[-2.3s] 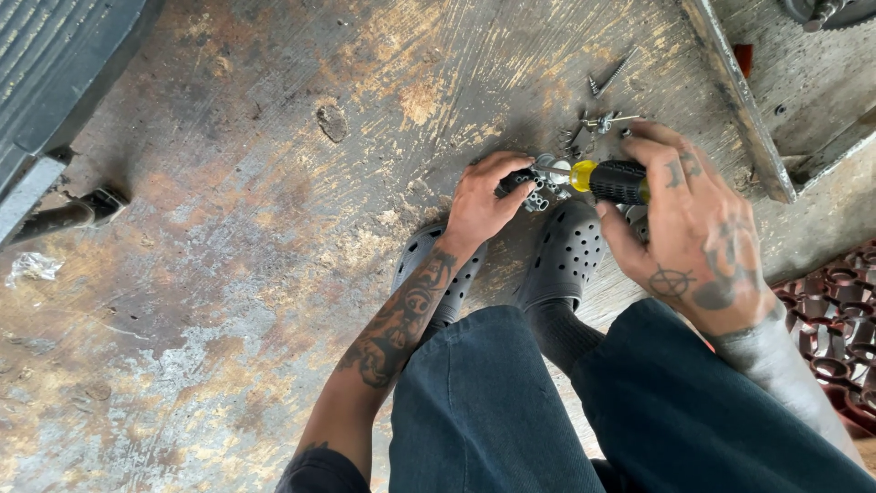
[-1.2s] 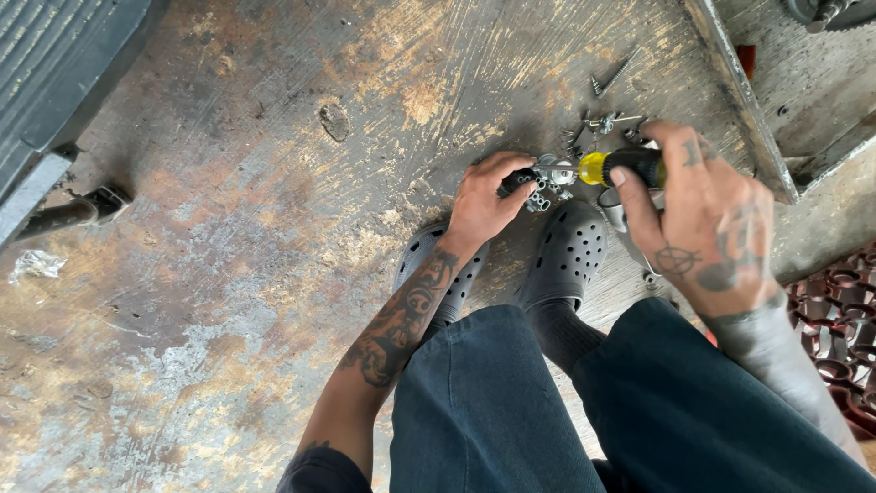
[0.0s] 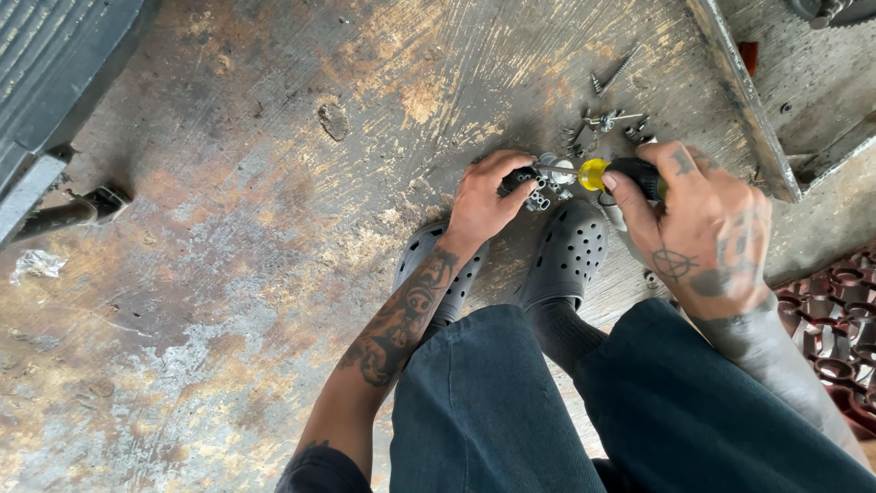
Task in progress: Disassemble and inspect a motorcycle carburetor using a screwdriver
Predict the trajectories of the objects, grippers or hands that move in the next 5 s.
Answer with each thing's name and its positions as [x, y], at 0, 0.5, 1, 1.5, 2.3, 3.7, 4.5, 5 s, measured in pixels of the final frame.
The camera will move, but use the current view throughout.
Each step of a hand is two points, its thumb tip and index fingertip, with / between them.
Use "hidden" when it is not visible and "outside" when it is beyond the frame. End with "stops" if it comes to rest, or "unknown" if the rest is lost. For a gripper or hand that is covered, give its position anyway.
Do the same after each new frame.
yellow and black screwdriver: [602, 175] [597, 181] [601, 180] [597, 178] [601, 181] [585, 197] [586, 210] [590, 205]
left hand: [533, 185]/[536, 161] [534, 187]/[533, 165] [533, 187]/[535, 163] [533, 188]/[534, 165] [533, 187]/[535, 163] [541, 219]/[541, 147] [533, 217]/[537, 153] [531, 215]/[536, 152]
right hand: [612, 171]/[649, 157] [607, 199]/[631, 162] [606, 186]/[651, 166] [615, 189]/[638, 149] [612, 181]/[656, 164] [629, 211]/[591, 188] [599, 224]/[599, 194] [627, 219]/[611, 168]

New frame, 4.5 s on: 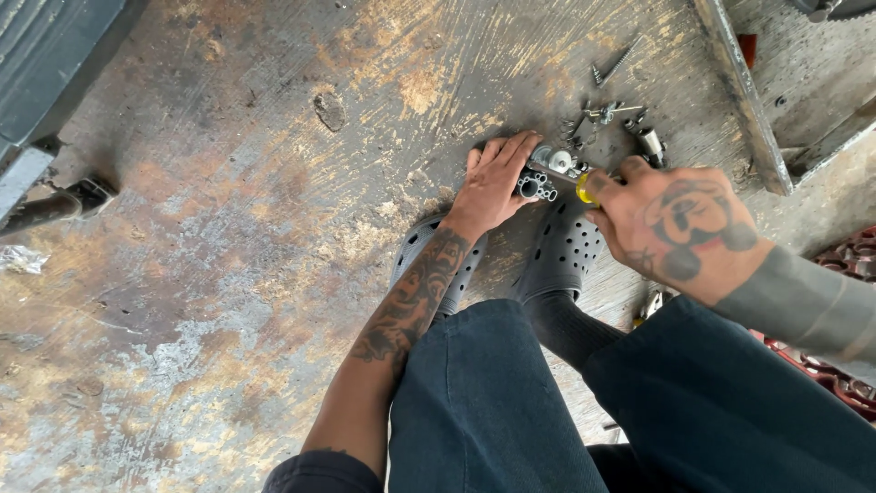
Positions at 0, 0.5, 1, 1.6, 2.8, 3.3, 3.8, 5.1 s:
yellow and black screwdriver: [589, 188] [591, 183] [570, 175] [579, 186] [590, 176] [642, 165] [714, 157] [722, 126]
grey metal carburetor body: [546, 173] [542, 173] [539, 169] [544, 173] [537, 173] [534, 173] [531, 166] [636, 124]
left hand: [532, 201]/[534, 135] [531, 199]/[533, 133] [531, 198]/[533, 133] [531, 200]/[534, 134] [526, 198]/[526, 135] [527, 205]/[524, 137] [516, 201]/[512, 136] [526, 191]/[520, 115]
right hand: [603, 201]/[602, 170] [631, 195]/[613, 143] [615, 200]/[583, 172] [595, 203]/[600, 176] [608, 190]/[617, 151] [665, 180]/[676, 143] [713, 182]/[711, 159] [679, 153]/[694, 131]

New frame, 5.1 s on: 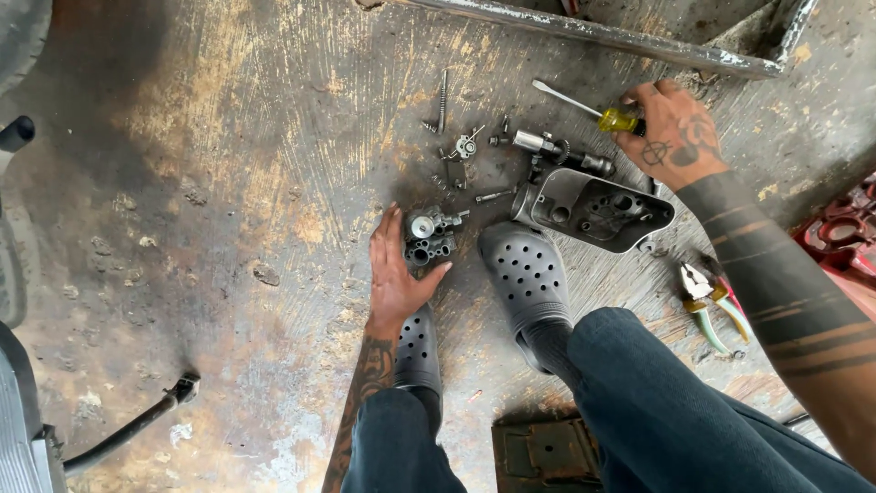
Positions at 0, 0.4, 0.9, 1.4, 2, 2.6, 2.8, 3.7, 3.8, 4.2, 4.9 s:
yellow and black screwdriver: [610, 119] [607, 117] [589, 134] stops
grey metal carburetor body: [428, 236] [429, 234] [397, 244] [379, 255] [330, 267] stops
carburetor top cap with needle: [465, 147] [465, 147] [465, 147] [477, 155] [442, 214] [408, 266] [412, 263] [405, 275] [405, 275] [409, 277] [440, 292]
left hand: [448, 262]/[399, 211] [437, 254]/[406, 211] [414, 266]/[374, 229] [410, 270]/[367, 222] [397, 278]/[378, 233] [428, 289]/[403, 236] [428, 284]/[400, 237] [433, 294]/[400, 266] [435, 293]/[401, 270] [434, 294]/[407, 275] [443, 317]/[448, 287]
right hand: [620, 133]/[629, 99] [599, 131]/[611, 89] [516, 156]/[510, 128] [505, 151]/[507, 143] [479, 204]/[478, 192] [443, 244]/[445, 233] [450, 239]/[452, 239] [447, 268]/[454, 268] [446, 270]/[451, 267] [446, 274]/[450, 270] [462, 283]/[425, 245]

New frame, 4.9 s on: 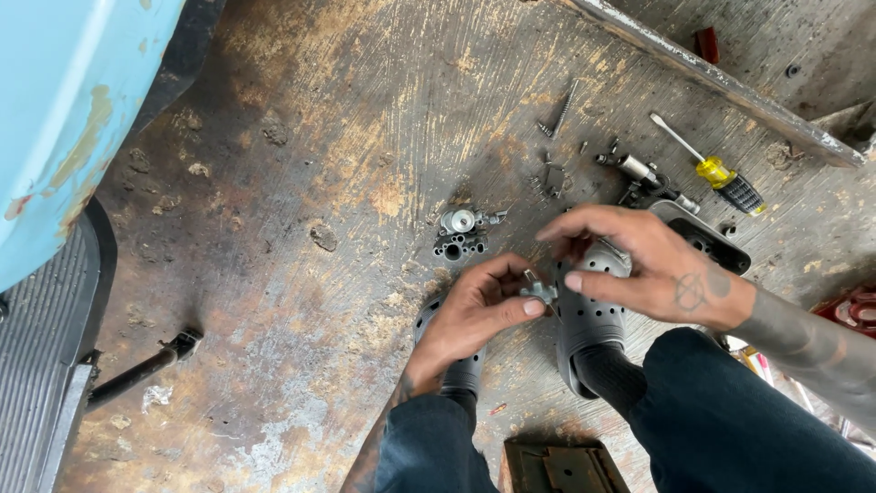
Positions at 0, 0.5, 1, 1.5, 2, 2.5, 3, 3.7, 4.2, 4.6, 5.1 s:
carburetor top cap with needle: [539, 289] [545, 295] [526, 282] [533, 285] [579, 277] [619, 239] [615, 233] [606, 249] stops
wide coil spring: [537, 188] [537, 188] [537, 188] [537, 188] [537, 188] hidden hidden [566, 234] [575, 261] stops
left hand: [538, 313]/[540, 288] [533, 305]/[545, 293] [508, 268]/[539, 281] [517, 274]/[546, 283] [547, 271]/[567, 278] [516, 222]/[532, 193] [521, 231]/[531, 192] [554, 272]/[560, 218] [559, 285]/[578, 244] [562, 281]/[577, 241] [568, 286]/[580, 244]
right hand: [572, 285]/[543, 242] [558, 299]/[536, 283] [559, 298]/[545, 278] [559, 316]/[541, 266] [580, 300]/[574, 262] [616, 268]/[617, 225] [615, 260]/[617, 217] [606, 287]/[598, 236] [607, 286]/[599, 234] [605, 285]/[591, 232] [603, 284]/[595, 243]

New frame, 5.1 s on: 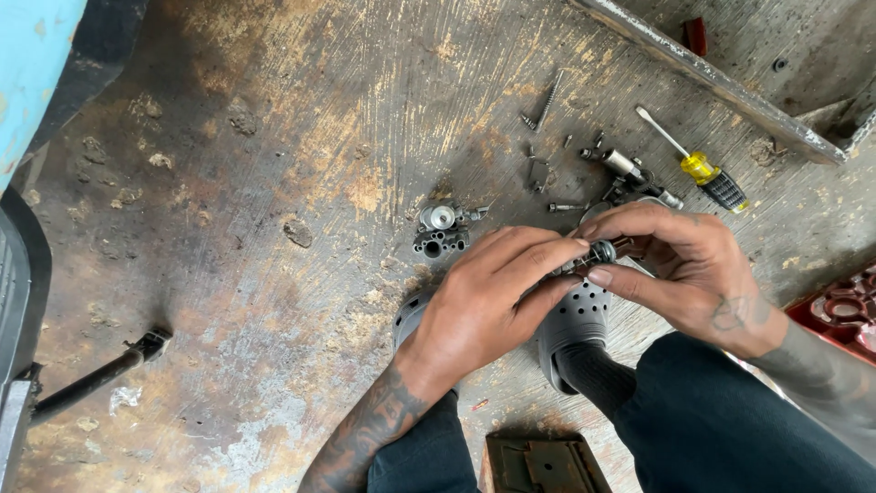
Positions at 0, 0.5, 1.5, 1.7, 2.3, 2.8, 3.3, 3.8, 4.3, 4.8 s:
carburetor top cap with needle: [602, 253] [622, 250] [643, 236] [687, 208] [697, 211] [691, 214] [677, 226] [658, 245] [658, 248] [669, 242]
wide coil spring: [578, 263] [601, 251] [620, 238] [662, 212] [672, 212] [667, 215] [650, 227] [629, 243] [630, 246] [640, 240]
dark cylindrical throttle slide: [538, 173] [538, 173] [538, 173] [538, 173] hidden hidden [570, 243] [567, 249] [567, 246] [582, 243]
left hand: [567, 286]/[581, 244] [565, 290]/[549, 216] [460, 261]/[444, 190] [484, 255]/[452, 186] [526, 210]/[535, 203] [529, 205]/[531, 200] [570, 261]/[576, 226] [566, 275]/[572, 229] [563, 275]/[569, 230] [572, 266]/[582, 232]
right hand: [603, 285]/[596, 242] [609, 273]/[603, 237] [632, 258]/[629, 227] [672, 231]/[670, 200] [680, 231]/[684, 203] [675, 234]/[678, 207] [654, 247]/[663, 215] [630, 268]/[638, 227] [634, 272]/[638, 233] [643, 265]/[652, 228]

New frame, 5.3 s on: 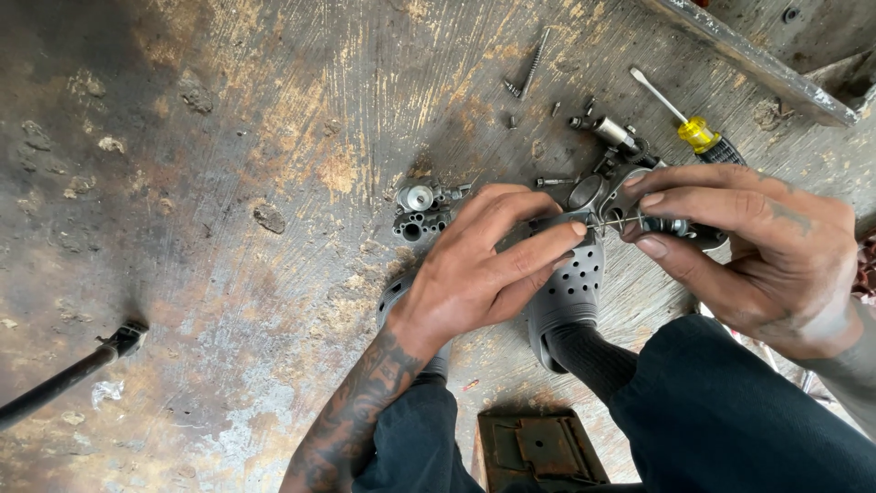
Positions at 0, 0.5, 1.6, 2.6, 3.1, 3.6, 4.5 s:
carburetor top cap with needle: [676, 226] [677, 221] [665, 217] [647, 231] [645, 229] [642, 235] [634, 242]
wide coil spring: [649, 225] [650, 218] [637, 214] [616, 226] [616, 225] [616, 229] [610, 234]
dark cylindrical throttle slide: [568, 226] [570, 220] [560, 221] [549, 220] [545, 217] [550, 220] [548, 225]
left hand: [560, 255]/[580, 233] [561, 247]/[579, 226] [558, 249]/[559, 201] [549, 233]/[551, 199] [556, 243]/[552, 197] [558, 249]/[554, 201] [562, 247]/[560, 204]
right hand: [646, 247]/[655, 208] [642, 231]/[662, 198] [631, 232]/[648, 198] [617, 239]/[613, 204] [617, 242]/[620, 199] [617, 236]/[617, 203] [610, 248]/[613, 205]

